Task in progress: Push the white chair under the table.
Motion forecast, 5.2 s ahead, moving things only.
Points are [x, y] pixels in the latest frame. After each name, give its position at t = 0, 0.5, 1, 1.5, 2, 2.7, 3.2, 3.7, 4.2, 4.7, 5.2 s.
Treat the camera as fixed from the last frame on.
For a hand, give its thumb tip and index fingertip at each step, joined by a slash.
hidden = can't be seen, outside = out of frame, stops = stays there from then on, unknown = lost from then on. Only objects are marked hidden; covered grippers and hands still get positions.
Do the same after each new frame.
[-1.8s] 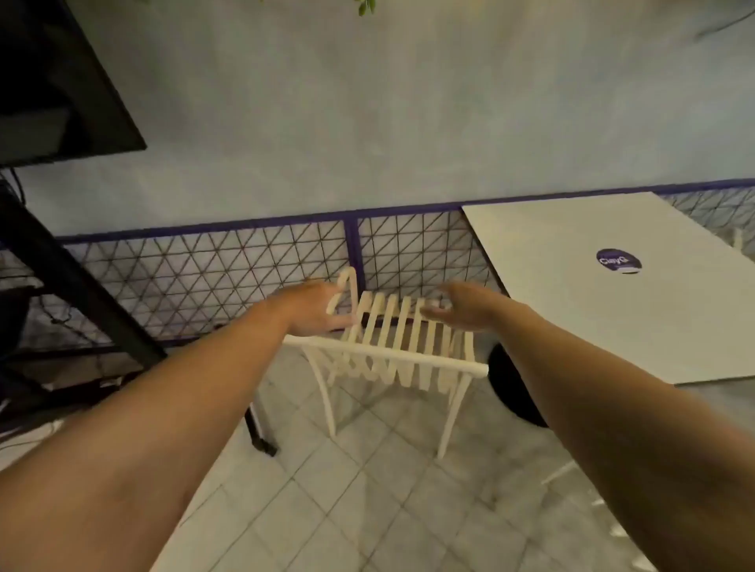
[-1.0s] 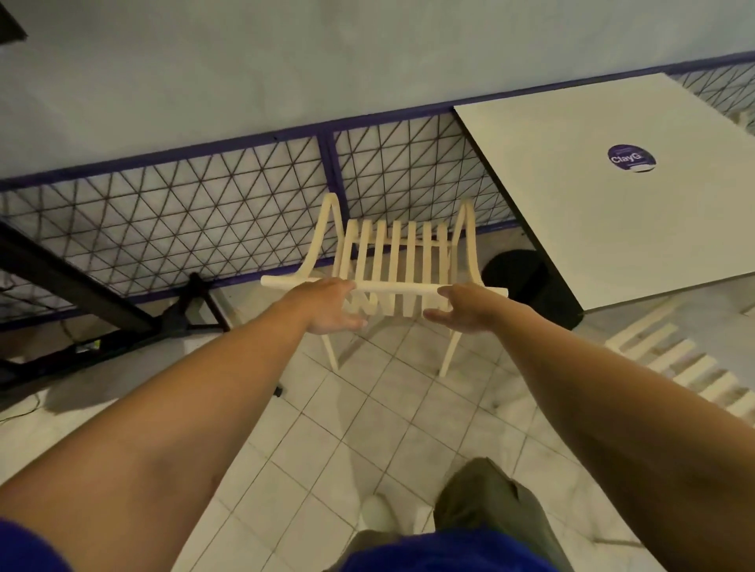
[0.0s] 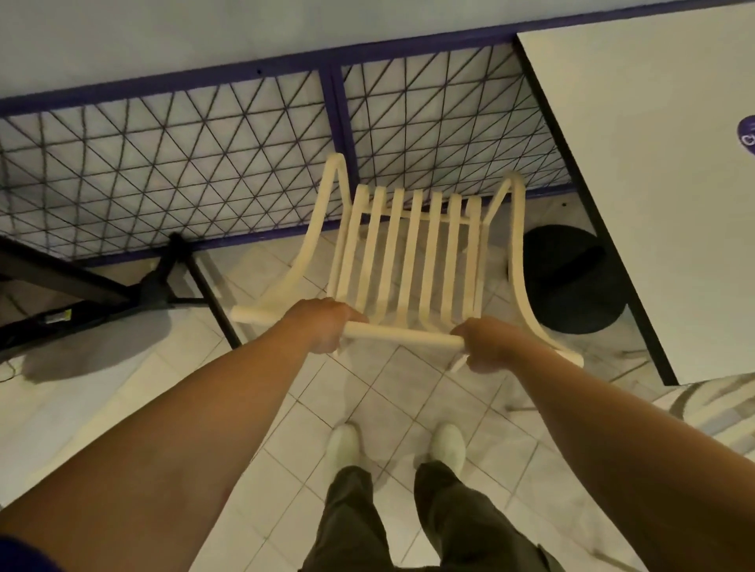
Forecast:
white slatted armchair: [407, 274] [409, 276] [427, 279] [423, 271] [428, 274] [413, 262] [411, 258] [423, 262] [423, 256] [424, 258] [421, 237]
left hand: [334, 336]/[368, 320] [328, 333]/[370, 314] [321, 303]/[366, 299] [323, 294]/[365, 293] [324, 296]/[367, 291] [324, 301]/[375, 296] [318, 296]/[370, 295] [315, 256]/[361, 273] [317, 227]/[357, 251] [308, 222]/[352, 246] [315, 210]/[359, 233]
right hand: [470, 361]/[455, 343] [468, 360]/[462, 347] [449, 370]/[447, 354] [440, 363]/[441, 352] [434, 366]/[435, 349] [444, 371]/[427, 325] [441, 369]/[423, 323] [397, 366]/[398, 321] [374, 344]/[383, 305] [368, 347]/[385, 303] [379, 333]/[389, 286]

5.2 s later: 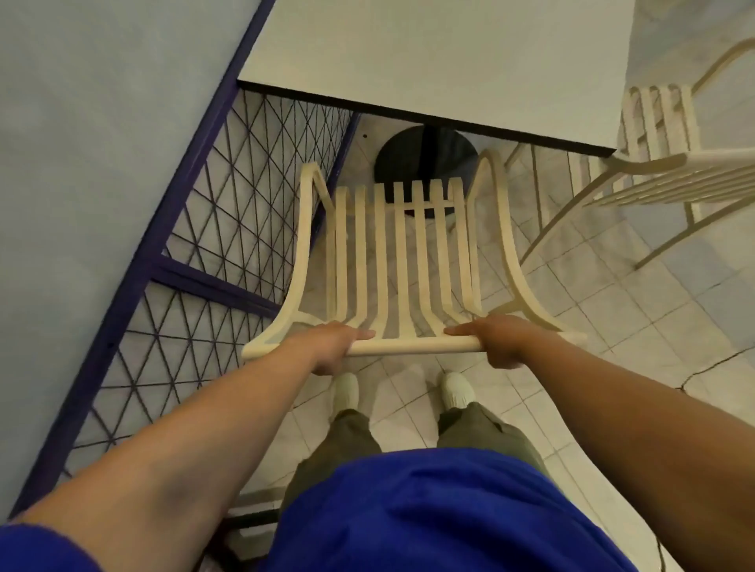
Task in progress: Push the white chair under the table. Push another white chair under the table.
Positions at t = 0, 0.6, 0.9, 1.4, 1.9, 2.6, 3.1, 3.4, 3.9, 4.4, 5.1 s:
white slatted armchair: [401, 271] [379, 259] [375, 259] [374, 260] [380, 263] [382, 254] [377, 251] [379, 249] [438, 241] stops
left hand: [332, 360]/[376, 327] [276, 314]/[323, 299] [265, 314]/[316, 298] [262, 313]/[308, 298] [265, 310]/[314, 298] [267, 295]/[316, 284] [260, 293]/[308, 280] [286, 314]/[311, 275] [404, 325]/[404, 284] [614, 360]/[591, 317] outside
right hand: [489, 354]/[444, 324] [419, 346]/[385, 311] [409, 350]/[378, 312] [413, 355]/[388, 315] [417, 358]/[392, 324] [417, 337]/[405, 323] [408, 335]/[399, 322] [387, 333]/[396, 316] [462, 332]/[477, 306] [646, 357]/[643, 335] outside

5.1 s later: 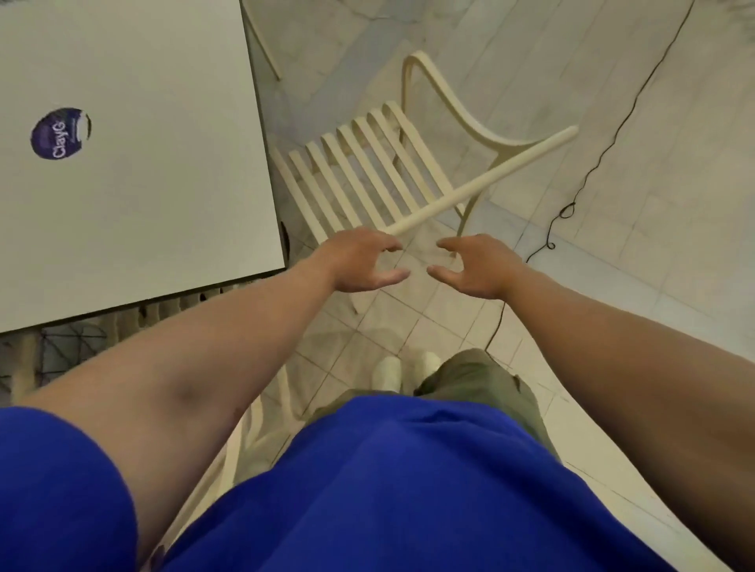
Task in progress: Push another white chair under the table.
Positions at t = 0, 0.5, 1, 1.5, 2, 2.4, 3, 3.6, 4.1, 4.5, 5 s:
white slatted armchair: [372, 183] [384, 185] [390, 195] [390, 191] [395, 173] [400, 164] [393, 157] [394, 155] [391, 158] [387, 156] [378, 153]
left hand: [410, 270]/[401, 243] [434, 242]/[408, 217] [398, 249]/[411, 215] [393, 249]/[412, 212] [433, 213]/[440, 177] [479, 185]/[469, 147] [500, 142]/[471, 122] [498, 147]/[470, 121] [506, 142]/[474, 117] [506, 131]/[471, 109] [497, 116]/[462, 98]
right hand: [429, 267]/[440, 239] [475, 207]/[461, 180] [497, 197]/[455, 192] [501, 190]/[458, 189] [518, 139]/[477, 149] [526, 94]/[489, 111] [514, 55]/[479, 76] [516, 50]/[480, 74] [511, 43]/[477, 70] [499, 33]/[469, 62] [480, 22]/[455, 51]

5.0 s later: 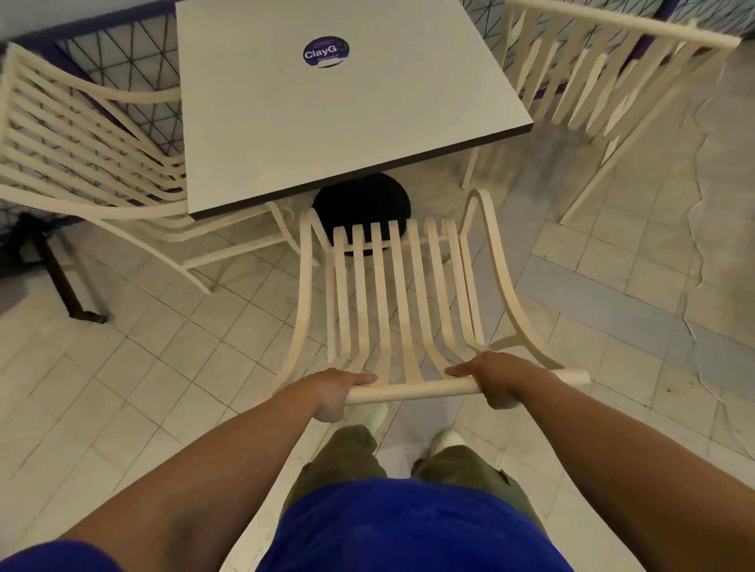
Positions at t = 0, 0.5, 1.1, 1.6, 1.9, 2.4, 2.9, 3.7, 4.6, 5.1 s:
white slatted armchair: [400, 310] [402, 308] [404, 310] [402, 304] [401, 299] [401, 295] [398, 284] [392, 272] [388, 271] [387, 263]
left hand: [336, 411]/[375, 372] [330, 403]/[370, 373] [326, 401]/[372, 371] [353, 403]/[396, 366] [363, 391]/[387, 351] [339, 382]/[379, 348] [333, 360]/[373, 329] [328, 341]/[370, 312] [317, 339]/[361, 312] [363, 349]/[353, 304]
right hand: [488, 397]/[447, 365] [503, 397]/[475, 368] [505, 392]/[469, 365] [524, 361]/[487, 343] [529, 346]/[492, 334] [523, 341]/[482, 323] [515, 320]/[474, 304] [508, 301]/[467, 291] [498, 302]/[460, 290] [485, 309]/[463, 281]

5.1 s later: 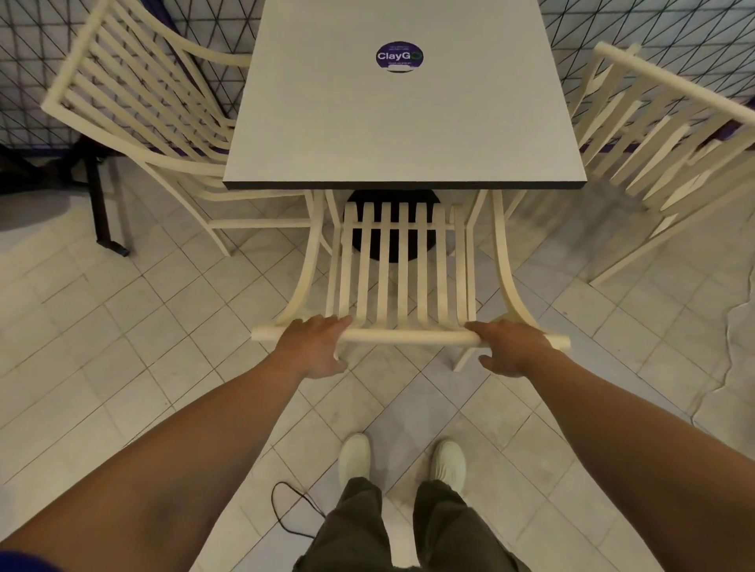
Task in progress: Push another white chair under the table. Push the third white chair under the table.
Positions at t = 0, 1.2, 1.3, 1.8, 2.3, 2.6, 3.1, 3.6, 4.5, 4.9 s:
white slatted armchair: [402, 276] [393, 260] stops
left hand: [347, 362]/[350, 314] [446, 465]/[452, 425] [466, 468]/[470, 429] [593, 477]/[580, 440] [661, 381]/[648, 358] [673, 315]/[657, 298] [710, 231]/[690, 221] [707, 102]/[697, 87] [629, 83]/[656, 95] [641, 95]/[665, 102]
right hand: [480, 357]/[466, 322] [488, 465]/[506, 436] [507, 472]/[522, 443] [634, 484]/[632, 449] [692, 390]/[687, 368] [712, 320]/[704, 306] [754, 231]/[738, 221] outside/[754, 103] [732, 147]/[706, 122] [750, 146]/[718, 124]

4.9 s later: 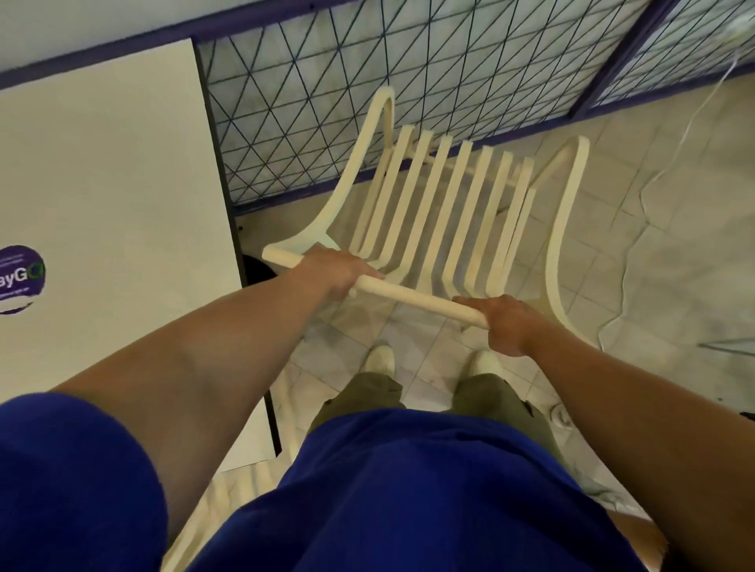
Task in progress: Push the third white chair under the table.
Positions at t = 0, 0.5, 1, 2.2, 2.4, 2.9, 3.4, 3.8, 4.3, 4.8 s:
white slatted armchair: [442, 230] [427, 230] [410, 248] [411, 253] [404, 255] [401, 260] [401, 261] [402, 259] [402, 255] [395, 245]
left hand: [344, 281]/[385, 273] [391, 333]/[425, 302] [425, 372]/[444, 325] [460, 379]/[465, 325] [484, 377]/[480, 321] [529, 354]/[507, 300] [552, 334]/[514, 298] [540, 347]/[511, 297] [554, 312]/[520, 273] [558, 270]/[519, 231]
right hand: [490, 332]/[456, 293] [553, 313]/[504, 289] [568, 292]/[513, 286] [581, 278]/[528, 274] [587, 258]/[535, 262] [587, 210]/[539, 232] [592, 213]/[549, 222] [592, 205]/[555, 217] [582, 164]/[553, 178] [556, 113]/[531, 140]

